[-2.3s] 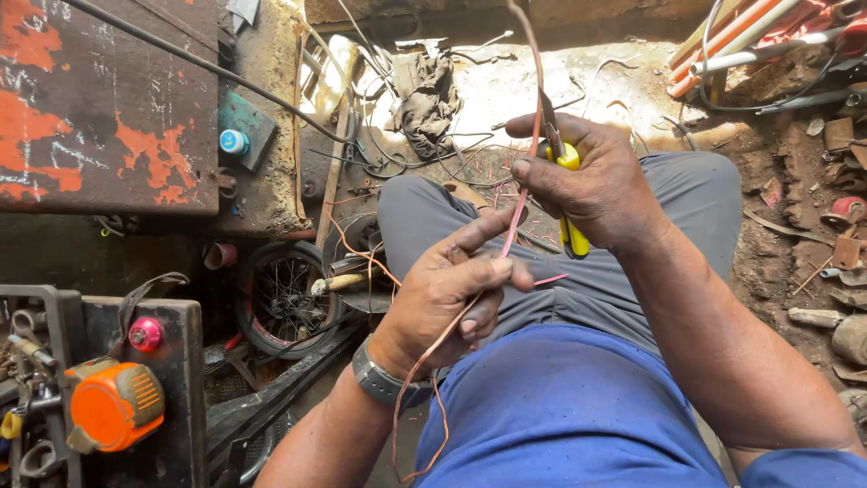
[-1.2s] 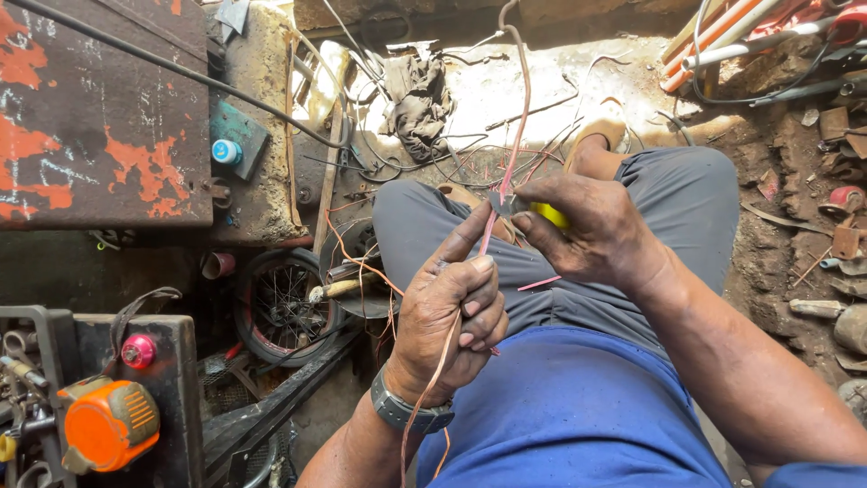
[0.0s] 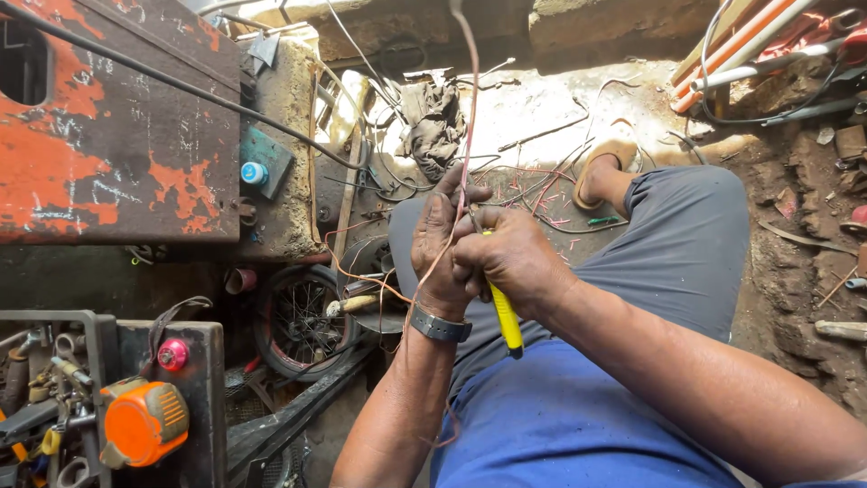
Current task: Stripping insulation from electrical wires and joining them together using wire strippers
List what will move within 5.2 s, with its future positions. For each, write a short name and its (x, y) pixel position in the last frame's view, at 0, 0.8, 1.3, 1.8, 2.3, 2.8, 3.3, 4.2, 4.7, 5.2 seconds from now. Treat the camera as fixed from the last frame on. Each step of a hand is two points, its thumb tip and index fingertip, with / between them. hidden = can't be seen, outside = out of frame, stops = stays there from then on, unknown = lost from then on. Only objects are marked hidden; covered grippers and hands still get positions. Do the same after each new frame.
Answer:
yellow utility knife: (499, 291) (518, 297) (540, 271) (590, 236) (563, 252) (560, 251) (595, 201) (566, 245) (566, 246) (569, 221)
copper wire with pink insulation: (452, 237) (497, 257) (513, 240) (504, 246) (505, 250) (493, 249) (508, 260) (497, 268) (494, 271) (488, 267)
left hand: (436, 197)/(455, 168) (431, 165)/(427, 142) (467, 166)/(508, 183) (512, 251)/(525, 204) (513, 258)/(521, 209) (503, 253)/(510, 209) (514, 272)/(527, 231) (512, 282)/(515, 223) (511, 288)/(510, 228) (505, 278)/(503, 217)
right hand: (449, 256)/(452, 243) (483, 254)/(484, 246) (509, 244)/(506, 233) (569, 237)/(575, 217) (526, 246)/(522, 228) (512, 248)/(506, 238) (550, 186)/(556, 175) (529, 233)/(527, 218) (522, 239)/(513, 226) (520, 213)/(516, 205)

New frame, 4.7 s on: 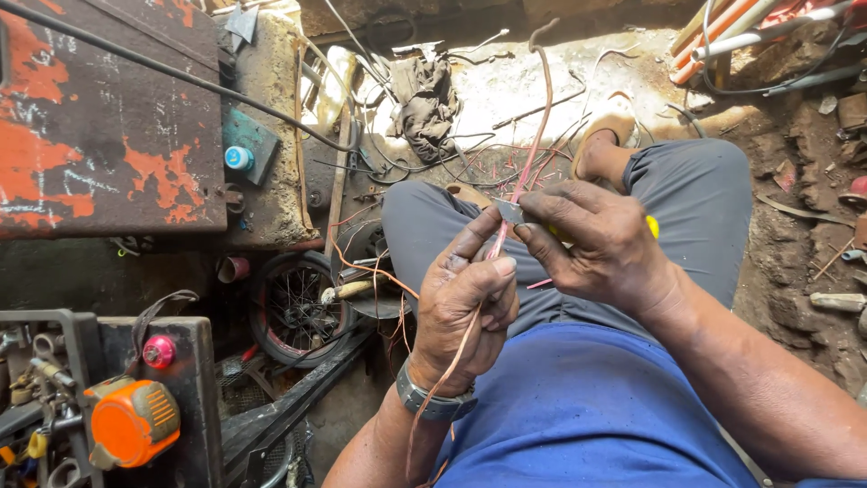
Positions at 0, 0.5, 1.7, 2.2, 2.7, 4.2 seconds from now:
yellow utility knife: (569, 225) (572, 199) (550, 236) (551, 222) (559, 226) (546, 308)
copper wire with pink insulation: (493, 253) (487, 250) (467, 181) (489, 174) (524, 186) (511, 222)
left hand: (511, 272)/(509, 208) (505, 261)/(502, 196) (483, 181)/(447, 115) (499, 191)/(484, 125) (513, 169)/(515, 153) (515, 172)/(522, 130)
right hand: (522, 219)/(512, 206) (519, 191)/(515, 182) (483, 156)/(506, 185) (488, 159)/(508, 167) (512, 163)/(533, 136) (496, 261)/(489, 263)

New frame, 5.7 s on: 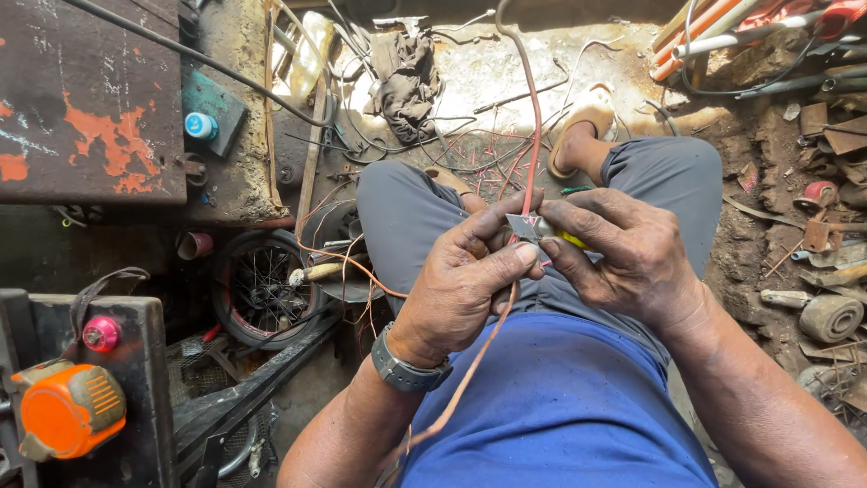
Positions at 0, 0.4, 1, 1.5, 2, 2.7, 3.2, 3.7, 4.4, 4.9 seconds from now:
yellow utility knife: (576, 239) (569, 224) (622, 204) (559, 249) (608, 150) (540, 246) (542, 249) (551, 247) (551, 224) (547, 202)
copper wire with pink insulation: (518, 247) (509, 241) (508, 262) (505, 257) (490, 257) (486, 254) (487, 259) (489, 257) (483, 248) (475, 246)
left hand: (531, 254)/(529, 197) (516, 240)/(524, 195) (518, 274)/(532, 230) (516, 266)/(523, 219) (498, 276)/(521, 238) (497, 261)/(504, 214) (498, 267)/(501, 222) (500, 265)/(505, 221) (496, 255)/(496, 209) (488, 255)/(486, 206)
right hand: (543, 237)/(539, 214) (533, 223)/(530, 208) (598, 192)/(595, 176) (533, 248)/(528, 226) (570, 145)/(586, 132) (515, 248)/(509, 222) (516, 250)/(509, 231) (520, 248)/(510, 231) (515, 225)/(508, 211) (507, 204)/(505, 190)

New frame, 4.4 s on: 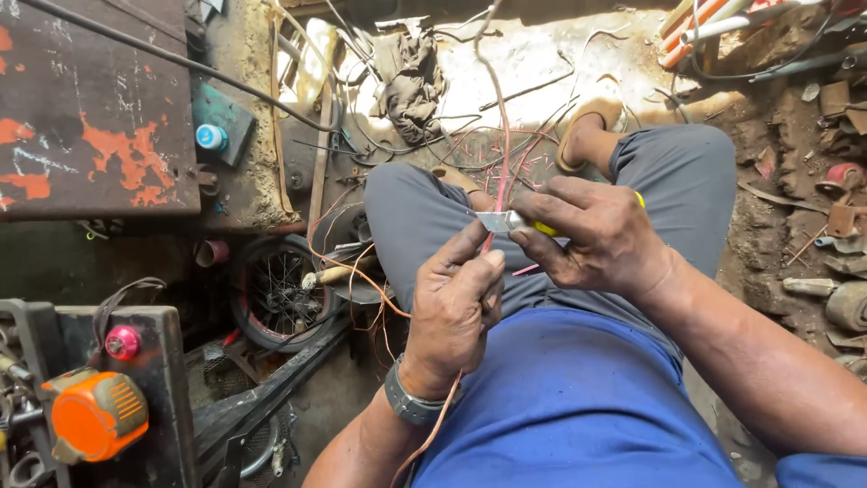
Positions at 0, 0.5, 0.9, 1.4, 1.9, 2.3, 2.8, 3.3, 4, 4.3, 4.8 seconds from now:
yellow utility knife: (553, 222) (549, 200) (601, 149) (509, 215) (535, 251) (526, 257) (602, 213) (576, 260) (575, 246) (572, 240) (565, 232)
copper wire with pink insulation: (486, 248) (478, 247) (466, 225) (477, 208) (518, 216) (511, 205) (510, 244) (510, 260) (509, 254) (508, 251) (503, 238)
left hand: (499, 255)/(498, 209) (491, 255)/(488, 207) (466, 227)/(472, 186) (460, 171)/(462, 133) (491, 162)/(489, 144) (528, 216)/(519, 132) (512, 258)/(530, 203) (514, 280)/(527, 217) (512, 263)/(522, 207) (512, 262)/(522, 202) (503, 251)/(516, 193)
right hand: (516, 225)/(509, 211) (509, 204)/(506, 189) (577, 149)/(568, 150) (459, 213)/(474, 213) (508, 217)/(516, 226) (490, 263)/(485, 249) (580, 215)/(581, 203) (548, 274)/(538, 233) (542, 258)/(533, 215) (533, 250)/(534, 218) (526, 240)/(522, 202)

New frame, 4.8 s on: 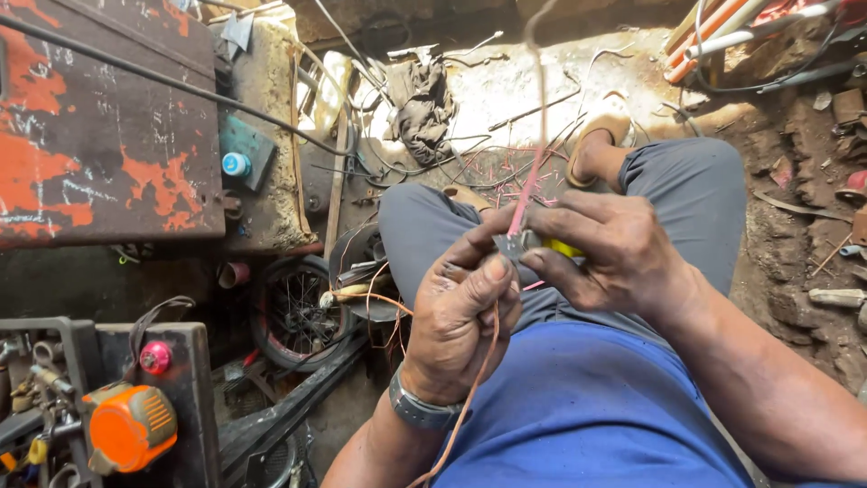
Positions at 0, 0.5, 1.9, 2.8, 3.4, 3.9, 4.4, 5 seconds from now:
yellow utility knife: (564, 247) (514, 202) (550, 213) (623, 159) (650, 220) (702, 186) (669, 162) (720, 223)
copper wire with pink insulation: (505, 255) (481, 202) (540, 198) (529, 237) (495, 252) (534, 298) (536, 269) (481, 264)
left hand: (504, 267)/(516, 211) (478, 185)/(466, 133) (477, 150)/(480, 145) (526, 251)/(554, 223) (487, 258)/(499, 259) (530, 307)/(541, 306) (531, 278)/(538, 282) (470, 271)/(474, 271)
right hand: (527, 256)/(522, 220) (462, 204)/(468, 197) (519, 157)/(521, 167) (559, 161)/(551, 134) (598, 252)/(660, 233) (661, 234)/(688, 227) (635, 155)/(620, 152) (652, 244)/(661, 232)

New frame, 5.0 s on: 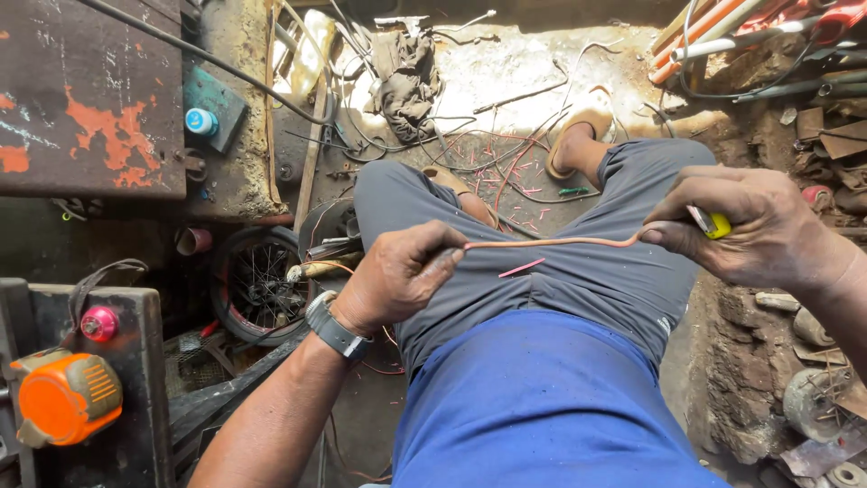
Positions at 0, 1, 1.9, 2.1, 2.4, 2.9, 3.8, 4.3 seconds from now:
yellow utility knife: (713, 224) (710, 200) (622, 206) (564, 289) (538, 244) (511, 247) (514, 238) (524, 235)
copper wire with pink insulation: (471, 247) (576, 243) (473, 236) (451, 238) (465, 244) (467, 250) (465, 239) (470, 238)
left hand: (460, 253)/(464, 253) (574, 253)/(590, 252) (480, 237)/(497, 212) (456, 237)/(461, 211) (465, 250)/(474, 218) (465, 253)/(476, 210) (466, 248)/(474, 206) (468, 253)/(477, 215)
right hand: (644, 239)/(654, 228) (637, 224)/(657, 226) (612, 142)/(599, 172) (554, 282)/(538, 260) (524, 257)/(522, 224) (494, 253)/(486, 225) (495, 236)/(485, 215) (497, 237)/(489, 216)

